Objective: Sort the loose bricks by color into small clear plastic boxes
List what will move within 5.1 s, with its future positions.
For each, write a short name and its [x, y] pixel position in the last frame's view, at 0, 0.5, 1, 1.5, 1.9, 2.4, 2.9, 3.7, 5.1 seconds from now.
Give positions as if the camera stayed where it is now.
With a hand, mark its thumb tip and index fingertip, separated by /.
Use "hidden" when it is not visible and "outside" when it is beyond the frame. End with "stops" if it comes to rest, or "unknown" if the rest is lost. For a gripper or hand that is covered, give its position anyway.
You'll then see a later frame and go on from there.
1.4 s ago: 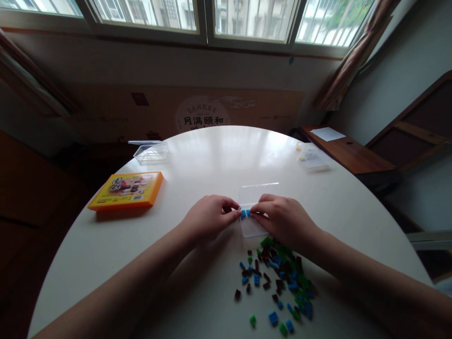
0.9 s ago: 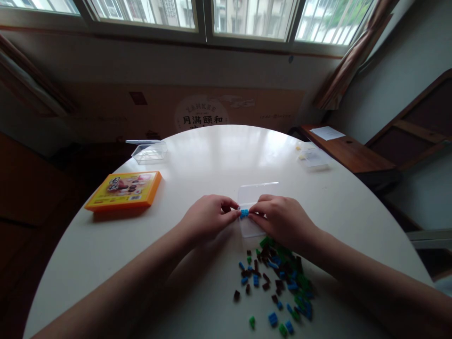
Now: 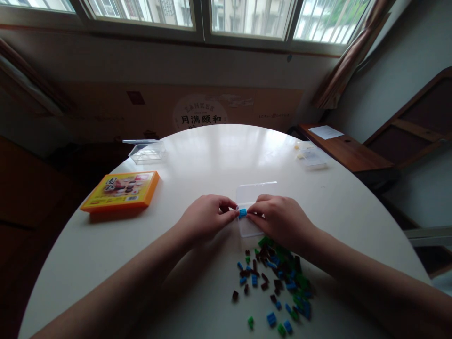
thin blue brick: hidden hidden hidden hidden hidden hidden hidden [278, 265] [245, 220]
left hand: [239, 213]/[238, 213] [239, 213]/[238, 213] [240, 212]/[238, 212] [236, 207]/[234, 211] [237, 208]/[233, 211] [236, 209]/[234, 210] [236, 210]/[234, 211] [238, 210]/[235, 212] [243, 232]/[239, 214]
right hand: [250, 214]/[247, 216] [250, 214]/[248, 217] [257, 213]/[254, 214] [292, 269]/[303, 284] [290, 274]/[292, 289] [275, 271]/[286, 277] [277, 272]/[289, 279] [279, 271]/[280, 281] [261, 221]/[247, 225]

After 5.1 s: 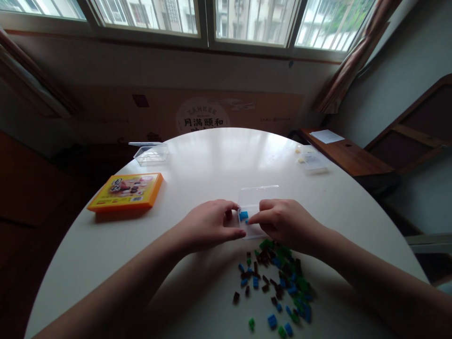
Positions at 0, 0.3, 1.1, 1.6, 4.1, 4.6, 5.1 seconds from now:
left hand: [245, 234]/[241, 216] [245, 235]/[241, 217] [245, 235]/[241, 217] [245, 235]/[241, 217] [226, 215]/[208, 223] [229, 217]/[211, 225] [240, 266]/[218, 263]

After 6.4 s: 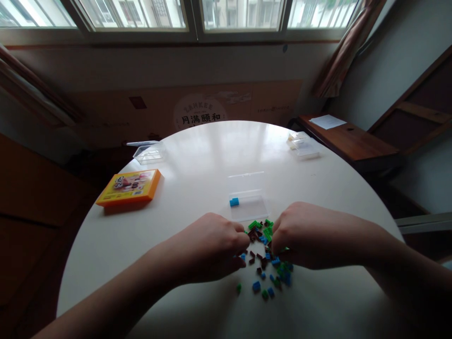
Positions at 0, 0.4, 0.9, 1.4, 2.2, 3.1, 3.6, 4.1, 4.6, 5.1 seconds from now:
square blue brick: [256, 287] [256, 287] hidden hidden [246, 206] [240, 201] stops
small blue brick: hidden hidden hidden [215, 217] [217, 218] [216, 217] [216, 217] [215, 217] [215, 217] [236, 211]
left hand: [241, 261]/[237, 258] [244, 262]/[242, 260] [240, 261]/[241, 264] [210, 221]/[212, 224] [213, 218]/[218, 222] [211, 218]/[213, 222] [211, 218]/[213, 222] [211, 219]/[214, 222] [210, 217]/[213, 221] [231, 216]/[234, 215]
right hand: [287, 250]/[295, 260] [288, 255]/[295, 264] [270, 277]/[281, 288] [256, 285]/[265, 290] [249, 205]/[244, 206] [249, 205]/[242, 206] [247, 204]/[240, 204] [247, 203]/[240, 203] [254, 199]/[245, 197] [246, 216]/[239, 214]

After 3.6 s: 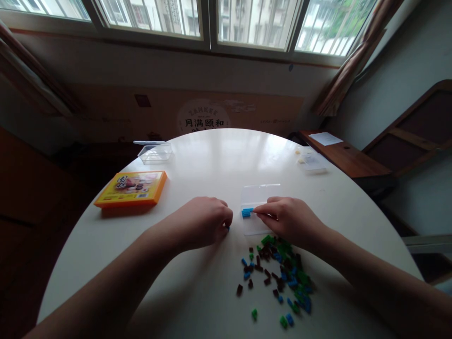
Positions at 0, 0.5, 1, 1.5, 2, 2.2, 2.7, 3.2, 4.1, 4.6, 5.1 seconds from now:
small blue brick: [228, 228] [228, 227] [228, 227] [254, 223] [255, 223] [255, 221] [257, 221] [248, 220] [258, 225] stops
left hand: [224, 228]/[225, 233] [223, 229]/[226, 233] [223, 227]/[226, 232] [249, 228]/[251, 227] [250, 227]/[252, 226] [250, 226]/[252, 223] [253, 224]/[255, 222] [237, 203]/[237, 206] [230, 213]/[242, 214] [231, 216]/[244, 221] [234, 218]/[244, 222]
right hand: [261, 215]/[253, 215] [262, 214]/[253, 213] [272, 211]/[262, 208] [268, 230]/[259, 227] [262, 226]/[256, 224] [262, 224]/[255, 221] [263, 224]/[258, 223] [272, 209]/[268, 211] [267, 222]/[255, 227] [257, 221]/[256, 224] [258, 221]/[257, 225]

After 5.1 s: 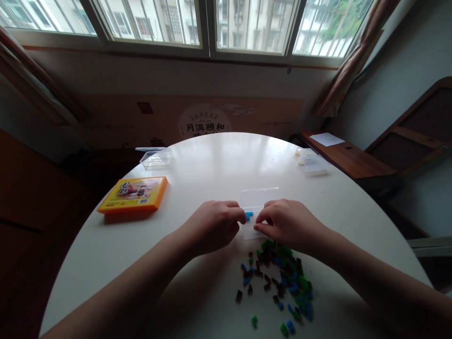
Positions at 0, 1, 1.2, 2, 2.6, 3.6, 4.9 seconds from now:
small blue brick: [256, 229] hidden hidden [253, 219] stops
left hand: [233, 222]/[243, 227] [233, 216]/[238, 223] [233, 216]/[238, 223] [232, 219]/[241, 225] [232, 220]/[239, 226] [232, 219]/[239, 225] [226, 226]/[223, 235]
right hand: [257, 225]/[257, 229] [260, 220]/[257, 223] [260, 222]/[256, 226] [260, 220]/[256, 224] [259, 220]/[253, 223] [259, 220]/[251, 221] [285, 269]/[293, 284]

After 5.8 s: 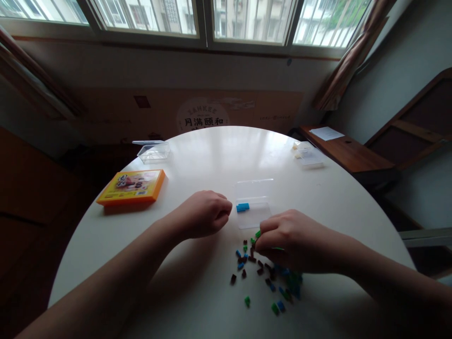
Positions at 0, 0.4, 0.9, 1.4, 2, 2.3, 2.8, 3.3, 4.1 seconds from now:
right hand: [264, 249]/[261, 254] [257, 210]/[253, 212] [264, 212]/[252, 213] [259, 212]/[246, 210] [258, 212]/[246, 211] [258, 212]/[245, 211] [263, 208]/[252, 208] [287, 234]/[278, 243] [299, 272]/[290, 282]

